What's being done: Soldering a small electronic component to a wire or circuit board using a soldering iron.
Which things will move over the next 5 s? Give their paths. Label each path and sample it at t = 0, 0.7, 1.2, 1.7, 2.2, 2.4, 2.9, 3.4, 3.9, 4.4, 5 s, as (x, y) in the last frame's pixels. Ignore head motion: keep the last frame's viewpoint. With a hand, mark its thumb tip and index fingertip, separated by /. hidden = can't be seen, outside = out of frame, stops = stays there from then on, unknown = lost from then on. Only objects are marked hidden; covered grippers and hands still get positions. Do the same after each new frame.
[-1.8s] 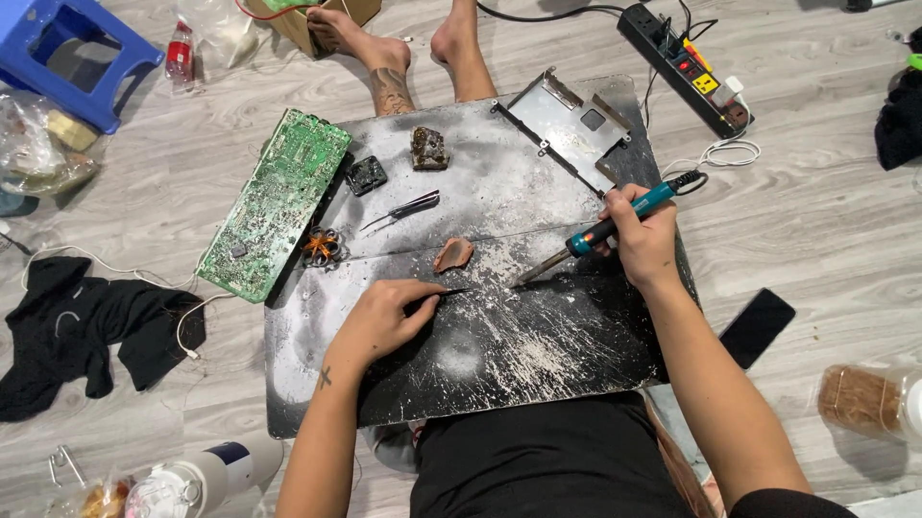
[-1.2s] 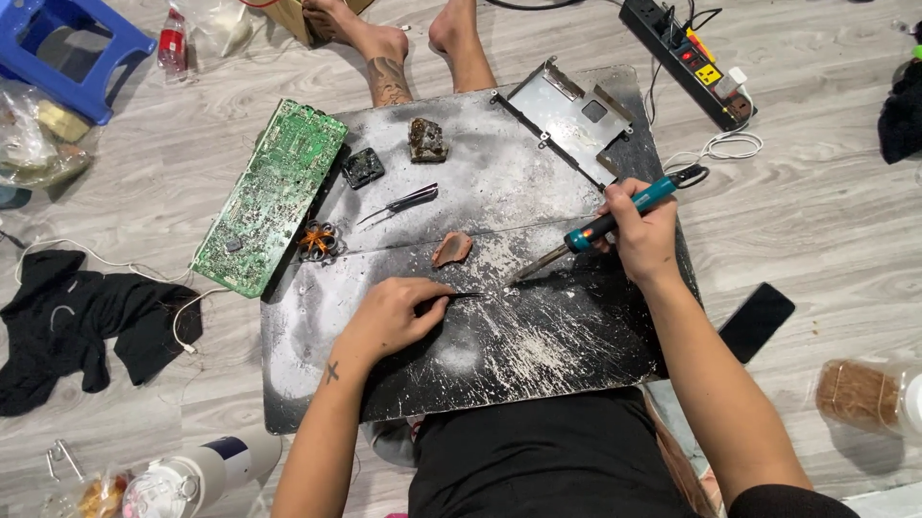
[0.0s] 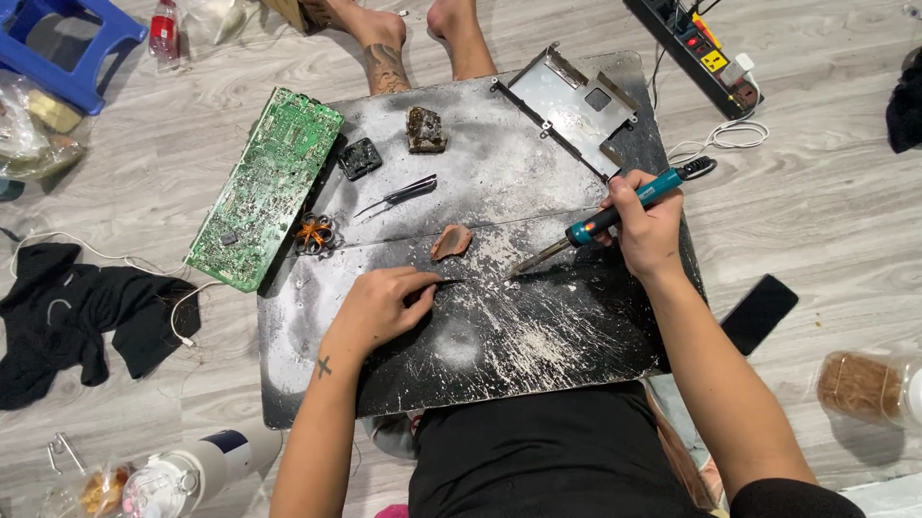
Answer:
thin black tweezers: (444, 281) (454, 291) (460, 293) (461, 291) (466, 289) (457, 287) (459, 280) (468, 286) (470, 274) (475, 275) (477, 285)
left hand: (431, 286)/(440, 280) (442, 295)/(449, 293) (448, 295)/(455, 292) (447, 297)/(454, 293) (450, 295)/(457, 291) (441, 291)/(453, 288) (444, 288)/(450, 284) (451, 292)/(460, 288) (454, 283)/(463, 274) (456, 284)/(467, 274) (458, 292)/(468, 288)
right hand: (616, 180)/(615, 213) (614, 180)/(613, 213) (612, 181)/(612, 213) (613, 181)/(613, 213) (613, 183)/(613, 214) (613, 182)/(612, 213) (598, 186)/(597, 217) (608, 183)/(605, 213) (609, 183)/(607, 214) (615, 182)/(613, 214) (623, 178)/(621, 209)

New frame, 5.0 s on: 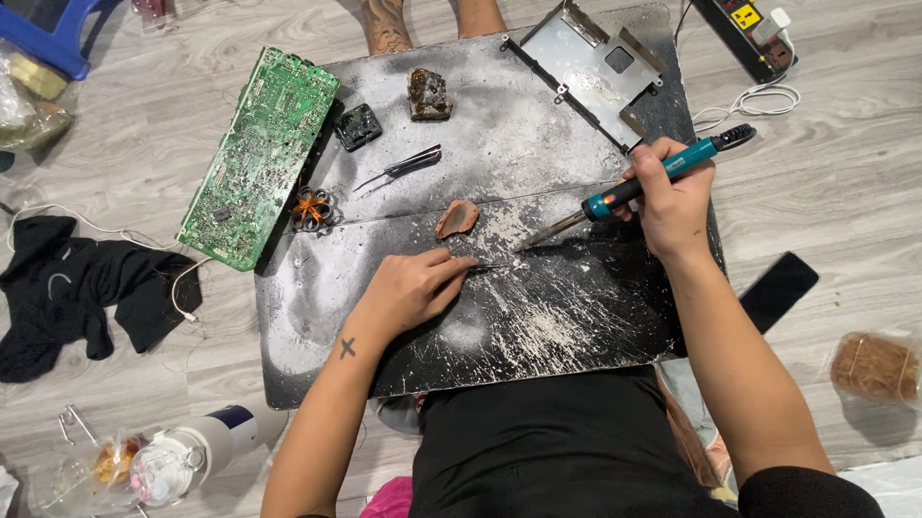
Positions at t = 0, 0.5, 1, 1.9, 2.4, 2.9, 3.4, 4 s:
teal soldering iron: (619, 194) (617, 200) (630, 195) (618, 196) (642, 188) stops
thin black tweezers: (480, 265) (471, 268) (471, 270) (470, 264) (491, 274) (509, 285) (503, 277) (500, 272)
left hand: (459, 272)/(470, 267) (453, 273)/(460, 269) (454, 277)/(461, 272) (451, 272)/(458, 266) (471, 277)/(479, 267) (485, 286)/(499, 276) (481, 280)/(494, 267) (483, 273)/(490, 259)
right hand: (641, 147)/(638, 181) (634, 153)/(631, 186) (650, 145)/(652, 180) (634, 151)/(634, 187) (670, 136)/(669, 169) (669, 137)/(670, 170) (671, 138)/(669, 171) (669, 146)/(674, 164)

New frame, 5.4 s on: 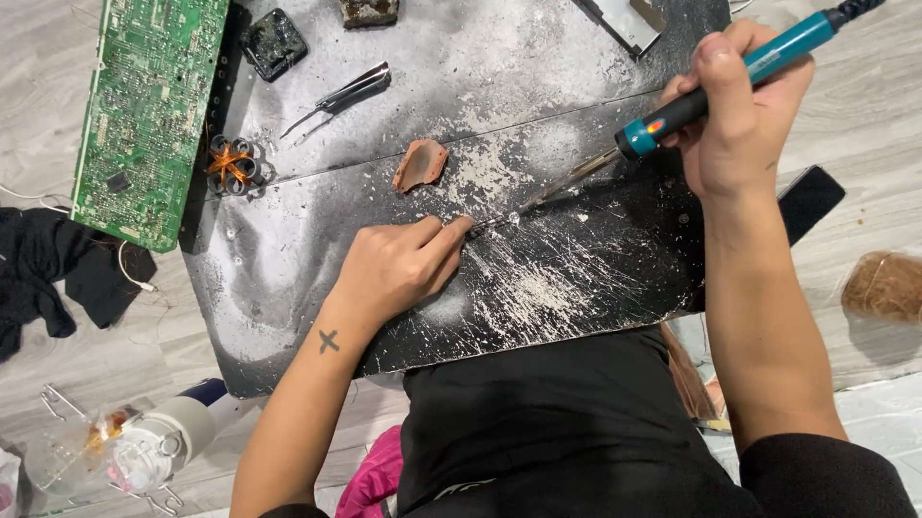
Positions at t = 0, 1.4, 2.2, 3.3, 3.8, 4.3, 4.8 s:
teal soldering iron: (674, 115) (668, 118) (650, 126) stops
right hand: (712, 46)/(721, 74) (706, 52)/(713, 68) (679, 56)/(689, 87) (677, 59)/(690, 81) (678, 59)/(688, 85) (681, 58)/(695, 87) (684, 53)/(692, 85)

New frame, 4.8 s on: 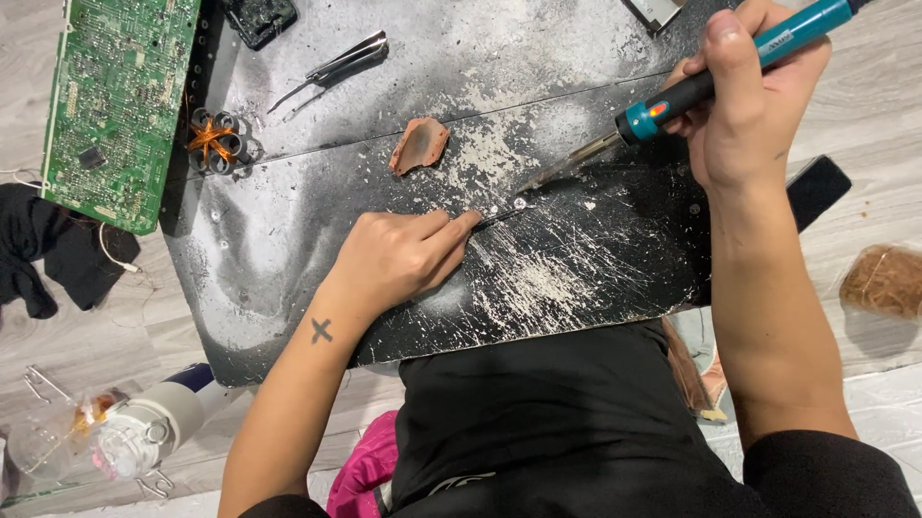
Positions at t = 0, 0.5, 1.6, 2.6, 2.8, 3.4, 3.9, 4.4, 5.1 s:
teal soldering iron: (678, 99) (677, 103) (688, 90) (689, 98) (693, 98) (668, 108) (658, 108) (651, 108) (647, 105)
thin black tweezers: (488, 222) (487, 221) (483, 215) (481, 213) (466, 205) (467, 224) (463, 229) (463, 201) (472, 213)
tiny silver component: (520, 203) (520, 203) (520, 203) (520, 203) (520, 203) (513, 206) (503, 213) stops
left hand: (455, 225)/(466, 211) (455, 227)/(466, 213) (457, 220)/(463, 206) (452, 219)/(463, 201) (437, 219)/(444, 198) (441, 227)/(447, 216) (435, 235)/(440, 221) (434, 215)/(438, 194) (439, 222)/(452, 201)
right hand: (720, 24)/(726, 62) (717, 29)/(727, 63) (737, 12)/(745, 49) (727, 17)/(738, 62) (733, 17)/(747, 56) (697, 29)/(705, 76) (687, 31)/(691, 79) (675, 33)/(683, 75) (674, 24)/(671, 75)

